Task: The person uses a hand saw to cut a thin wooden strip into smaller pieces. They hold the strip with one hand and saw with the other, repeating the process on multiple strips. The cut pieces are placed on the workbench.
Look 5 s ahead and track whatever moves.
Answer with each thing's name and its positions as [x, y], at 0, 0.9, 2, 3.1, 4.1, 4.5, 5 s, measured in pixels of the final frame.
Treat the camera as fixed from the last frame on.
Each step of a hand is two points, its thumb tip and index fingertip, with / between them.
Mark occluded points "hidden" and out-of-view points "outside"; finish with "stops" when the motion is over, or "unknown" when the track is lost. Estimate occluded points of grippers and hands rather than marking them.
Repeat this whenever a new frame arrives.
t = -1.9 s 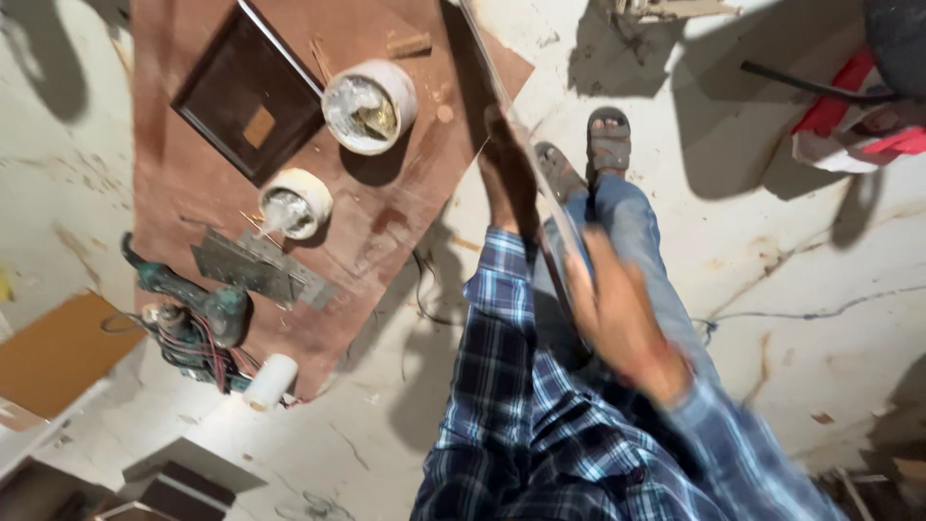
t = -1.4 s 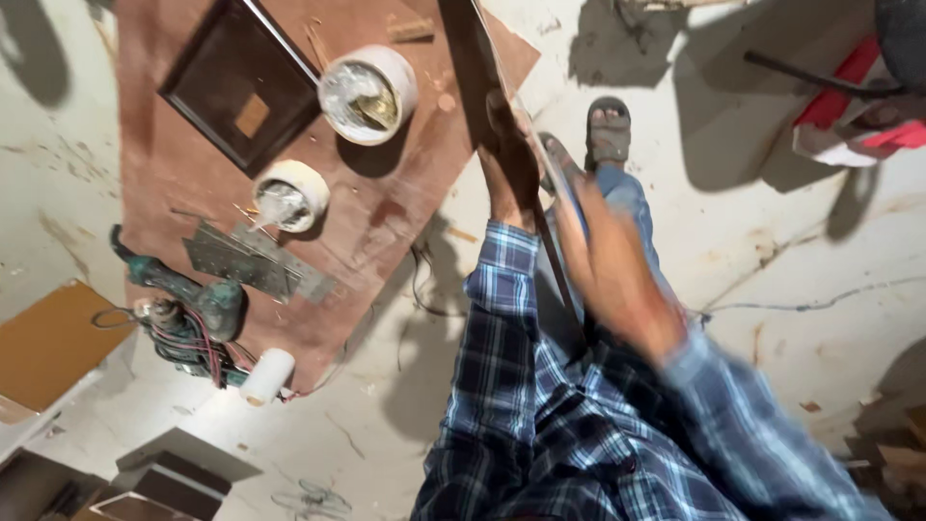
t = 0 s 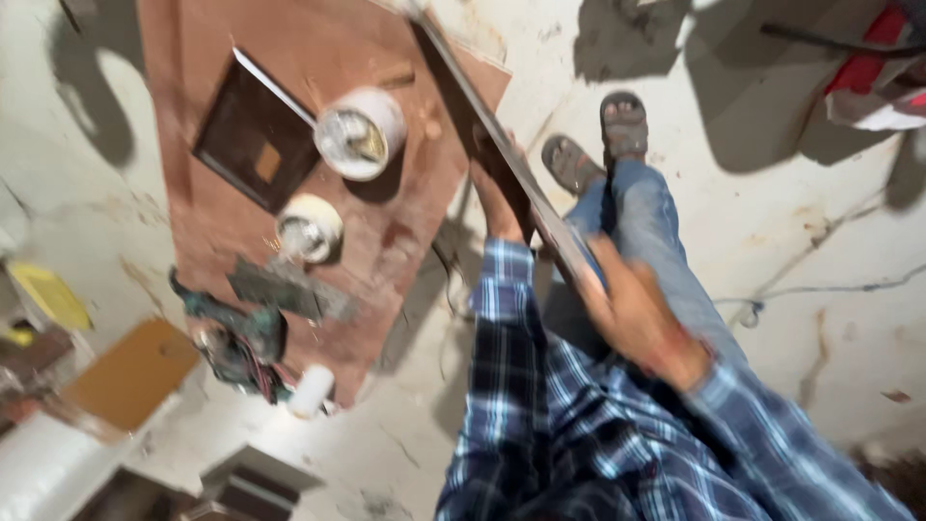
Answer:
hand saw with blue handle: [509, 156] [454, 57] [736, 3] [560, 80] [548, 77] [541, 62] [561, 46]
long thin wooden strip: [528, 210] [528, 212] [432, 205] [416, 202] [409, 197] [413, 197] [422, 188]
left hand: [497, 141]/[510, 136] [483, 137]/[494, 129] [471, 127]/[447, 116] [484, 81]/[476, 72] [480, 99]/[491, 85] [483, 98]/[493, 88] [545, 64]/[508, 51]
right hand: [579, 266]/[574, 233] [485, 119]/[506, 122] [754, 202]/[721, 219] [667, 174]/[654, 159] [667, 185]/[653, 166] [654, 168]/[641, 155] [673, 157]/[658, 131]

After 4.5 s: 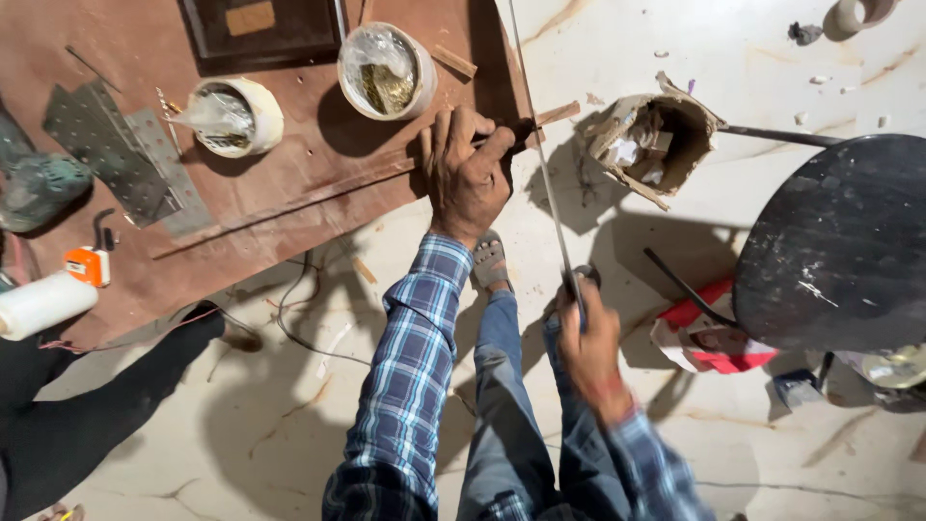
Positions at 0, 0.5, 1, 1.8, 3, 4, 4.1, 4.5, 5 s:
hand saw with blue handle: [543, 159] [558, 160] [603, 179] [552, 92] [572, 184] [559, 164] [569, 190] [559, 153] [553, 106]
long thin wooden strip: [366, 178] [371, 178] [392, 160] [374, 161] [381, 163] [386, 164] [382, 161] [374, 173] [376, 172]
left hand: [488, 148]/[502, 147] [542, 163]/[523, 132] [531, 125]/[549, 96] [499, 131]/[517, 108] [508, 128]/[521, 127] [498, 121]/[511, 121] [512, 126]/[522, 124] [508, 126]/[512, 122] [510, 146]/[521, 147]
right hand: [571, 296]/[564, 280] [582, 297]/[582, 271] [602, 294]/[590, 304] [572, 207]/[572, 211] [609, 346]/[601, 339] [589, 295]/[586, 289] [599, 342]/[598, 339] [611, 335]/[606, 330] [577, 273]/[577, 275]

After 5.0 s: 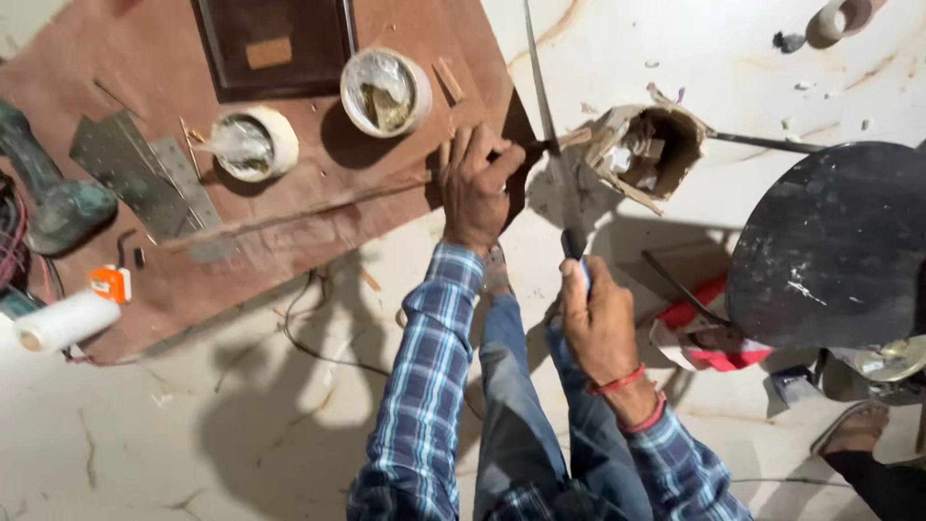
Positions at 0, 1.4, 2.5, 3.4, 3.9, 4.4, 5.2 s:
hand saw with blue handle: [547, 123] [566, 192] [573, 210] [666, 235] [676, 254] [755, 274] hidden
left hand: [507, 161]/[518, 162] [503, 137]/[508, 126] [504, 133]/[508, 125] unknown
right hand: [574, 278]/[574, 280] [638, 387]/[627, 366] [623, 364]/[616, 354] [676, 347]/[664, 341] [664, 310]/[686, 298] [716, 345]/[749, 344] [636, 321]/[637, 311]

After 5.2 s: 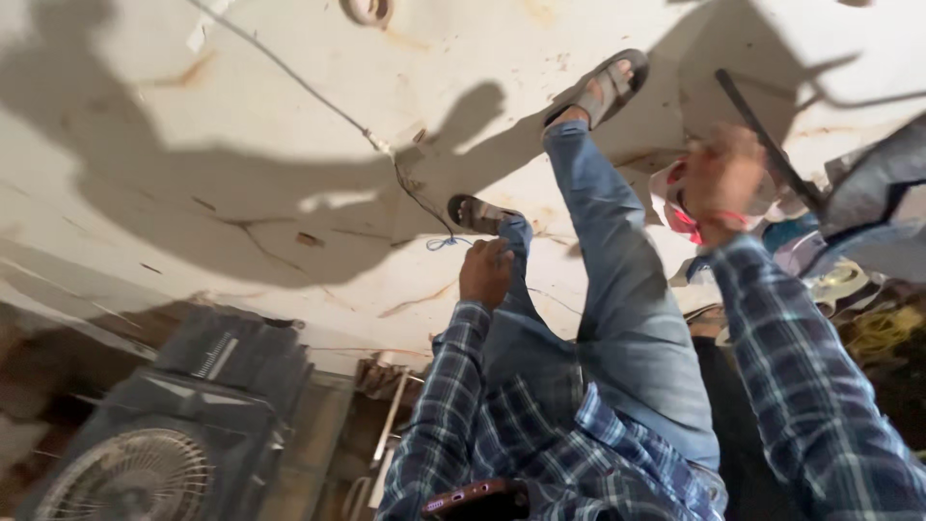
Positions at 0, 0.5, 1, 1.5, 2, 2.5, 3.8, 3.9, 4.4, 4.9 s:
small cut wooden pieces: [420, 136] [420, 136] [426, 146] [434, 203] [552, 109] outside hidden hidden hidden hidden
left hand: [508, 255]/[504, 243] [494, 274]/[489, 263] [481, 278]/[476, 266] [401, 229]/[389, 200] [515, 111]/[517, 74] outside unknown
right hand: [699, 144]/[712, 131] [437, 177]/[429, 160] [411, 146]/[406, 139] [437, 217]/[430, 206] [553, 120]/[567, 104] outside unknown

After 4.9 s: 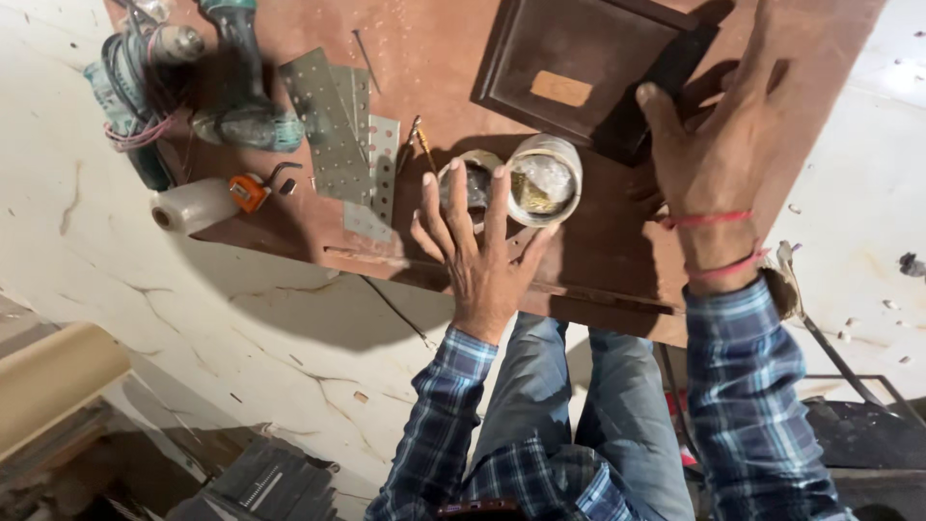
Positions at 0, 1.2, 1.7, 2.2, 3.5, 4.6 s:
hand saw with blue handle: [813, 484] [813, 484] [813, 484] [813, 484] [813, 484] [750, 496]
long thin wooden strip: [528, 288] [528, 288] [528, 288] [528, 288] [543, 241] [556, 227]
small white tub with plastic bag: [472, 188] [399, 187] stops
dark brown rectangular frame: [586, 69] [487, 67] stops
left hand: [551, 230]/[501, 169] [552, 285]/[542, 265] [644, 271]/[635, 232] [630, 208]/[606, 175] [641, 299]/[652, 290] [644, 292]/[650, 277]
right hand: [644, 93]/[760, 6] [678, 390]/[720, 377] outside outside [769, 473]/[745, 505] [735, 490]/[755, 506]

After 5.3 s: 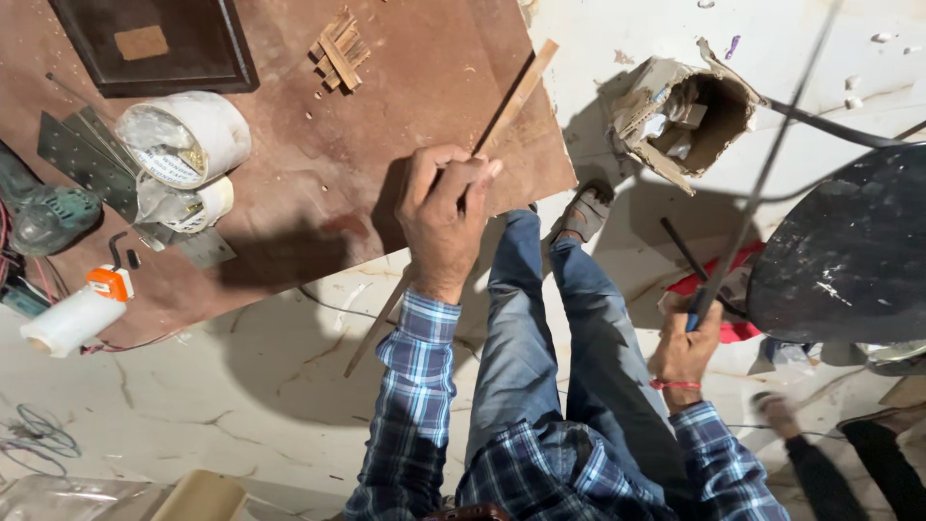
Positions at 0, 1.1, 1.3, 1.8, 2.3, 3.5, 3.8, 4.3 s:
hand saw with blue handle: [767, 166] [603, 167] [601, 174] [591, 168] [618, 172] [572, 147] stops
long thin wooden strip: [451, 203] [513, 258] [514, 266] [525, 240] [542, 283] [541, 285] [534, 296] [537, 293]
left hand: [494, 169]/[482, 163] [524, 179]/[505, 163] [509, 148]/[511, 155] [501, 121]/[536, 148] [545, 212]/[567, 233] [556, 234]/[549, 207] [549, 207]/[527, 151] [562, 187]/[532, 155]
right hand: [679, 310]/[682, 305] [495, 329]/[511, 336] [500, 343]/[518, 345] [525, 323]/[535, 324] [567, 319]/[579, 313] [581, 273]/[580, 261] [577, 276]/[571, 259] [588, 272]/[579, 249]

